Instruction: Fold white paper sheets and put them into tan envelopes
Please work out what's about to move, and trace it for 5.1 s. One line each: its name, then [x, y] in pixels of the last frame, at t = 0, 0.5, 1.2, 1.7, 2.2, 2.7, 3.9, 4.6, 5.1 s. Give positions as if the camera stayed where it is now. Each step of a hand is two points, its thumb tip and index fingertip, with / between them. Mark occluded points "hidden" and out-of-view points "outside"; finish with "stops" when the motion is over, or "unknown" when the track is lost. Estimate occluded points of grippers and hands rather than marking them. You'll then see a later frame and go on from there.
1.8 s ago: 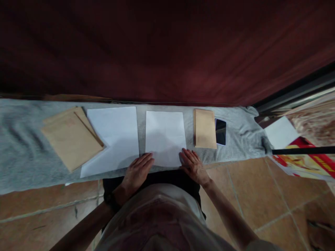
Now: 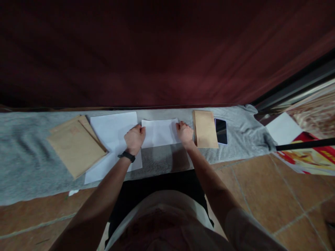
left hand: [144, 128]/[141, 131] [144, 129]/[141, 127] [162, 141]/[160, 129] [158, 136]/[154, 126] unknown
right hand: [178, 125]/[179, 126] [162, 134]/[163, 126] [155, 132]/[153, 125] [168, 134]/[170, 125] [172, 133]/[173, 124] [171, 132]/[172, 124] [166, 135]/[168, 126] [171, 136]/[176, 126] [170, 135]/[173, 126]

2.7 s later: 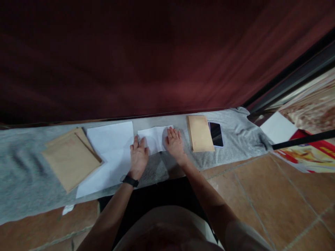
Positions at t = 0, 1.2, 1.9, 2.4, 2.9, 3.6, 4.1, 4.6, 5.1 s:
left hand: [146, 148]/[144, 139] [157, 144]/[153, 134] [158, 146]/[154, 136] [154, 150]/[148, 140] [154, 150]/[148, 140] [159, 149]/[159, 139] [158, 149]/[158, 139] [157, 143]/[155, 133] [152, 140]/[147, 131]
right hand: [167, 139]/[168, 131] [162, 142]/[163, 133] [167, 142]/[171, 132] [165, 142]/[168, 132] [160, 145]/[161, 136] [165, 145]/[168, 134] [157, 144]/[158, 135] [161, 143]/[161, 134] [165, 142]/[171, 132]

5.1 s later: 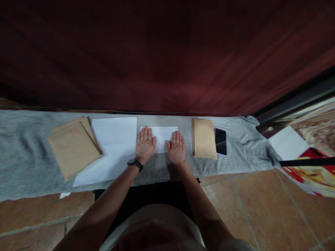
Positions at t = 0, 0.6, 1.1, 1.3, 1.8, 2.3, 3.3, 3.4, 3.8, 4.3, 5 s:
left hand: [155, 139]/[150, 129] [154, 139]/[150, 129] [155, 139]/[150, 129] [154, 139]/[150, 129] [161, 155]/[162, 144] [161, 156]/[161, 145] unknown
right hand: [168, 142]/[175, 133] [157, 138]/[159, 130] [166, 138]/[171, 129] [170, 138]/[176, 130] [171, 139]/[177, 130] [163, 144]/[166, 134] [173, 150]/[177, 140] [171, 149]/[175, 139] [158, 149]/[160, 139] [168, 146]/[172, 136] [175, 144]/[177, 136]

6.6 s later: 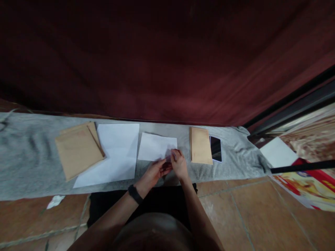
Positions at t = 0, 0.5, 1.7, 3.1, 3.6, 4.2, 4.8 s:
left hand: [168, 161]/[168, 162] [158, 157]/[159, 145] [162, 150]/[161, 140] [156, 151]/[155, 141] [160, 156]/[157, 145] [158, 161]/[151, 149] [160, 154]/[158, 144]
right hand: [173, 155]/[169, 151] [158, 150]/[155, 143] [170, 153]/[173, 144] [166, 151]/[167, 142] [171, 152]/[172, 143] stops

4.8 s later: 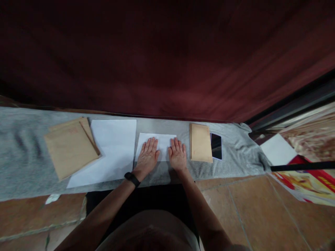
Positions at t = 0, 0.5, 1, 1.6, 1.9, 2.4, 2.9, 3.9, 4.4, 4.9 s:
left hand: [159, 152]/[157, 141] [156, 153]/[158, 142] [157, 152]/[157, 141] [159, 144]/[156, 134] [156, 147]/[149, 137] [154, 160]/[151, 148] [159, 167]/[160, 156] [144, 154]/[136, 141] [149, 157]/[148, 156] [148, 159]/[145, 156]
right hand: [170, 149]/[172, 140] [157, 148]/[158, 139] [163, 149]/[166, 139] [165, 150]/[169, 140] [167, 150]/[172, 141] [174, 155]/[178, 146] [177, 155]/[178, 150] [181, 149]/[179, 148] [169, 152]/[168, 142] [174, 167]/[168, 158]

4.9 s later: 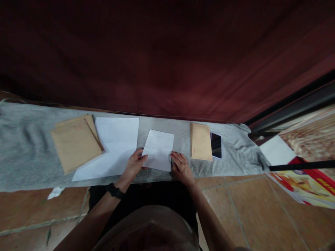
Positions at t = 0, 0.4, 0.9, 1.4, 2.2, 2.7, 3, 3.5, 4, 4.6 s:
white paper sheet: [158, 149] [158, 149] [158, 148] [158, 145] [159, 141] stops
left hand: [149, 156]/[147, 153] [145, 158]/[143, 152] [144, 163]/[147, 160] [146, 149]/[145, 153] [148, 139]/[145, 142] [148, 139]/[145, 139] [147, 138]/[144, 140] [161, 147]/[160, 138] [159, 146]/[155, 136] [155, 147]/[156, 137]
right hand: [174, 164]/[169, 155] [174, 167]/[167, 161] [172, 163]/[168, 161] [172, 151]/[171, 153] [172, 142]/[173, 144] [160, 145]/[162, 137] [160, 146]/[162, 137] [161, 146]/[162, 136] [168, 145]/[169, 137] [159, 148]/[160, 139]

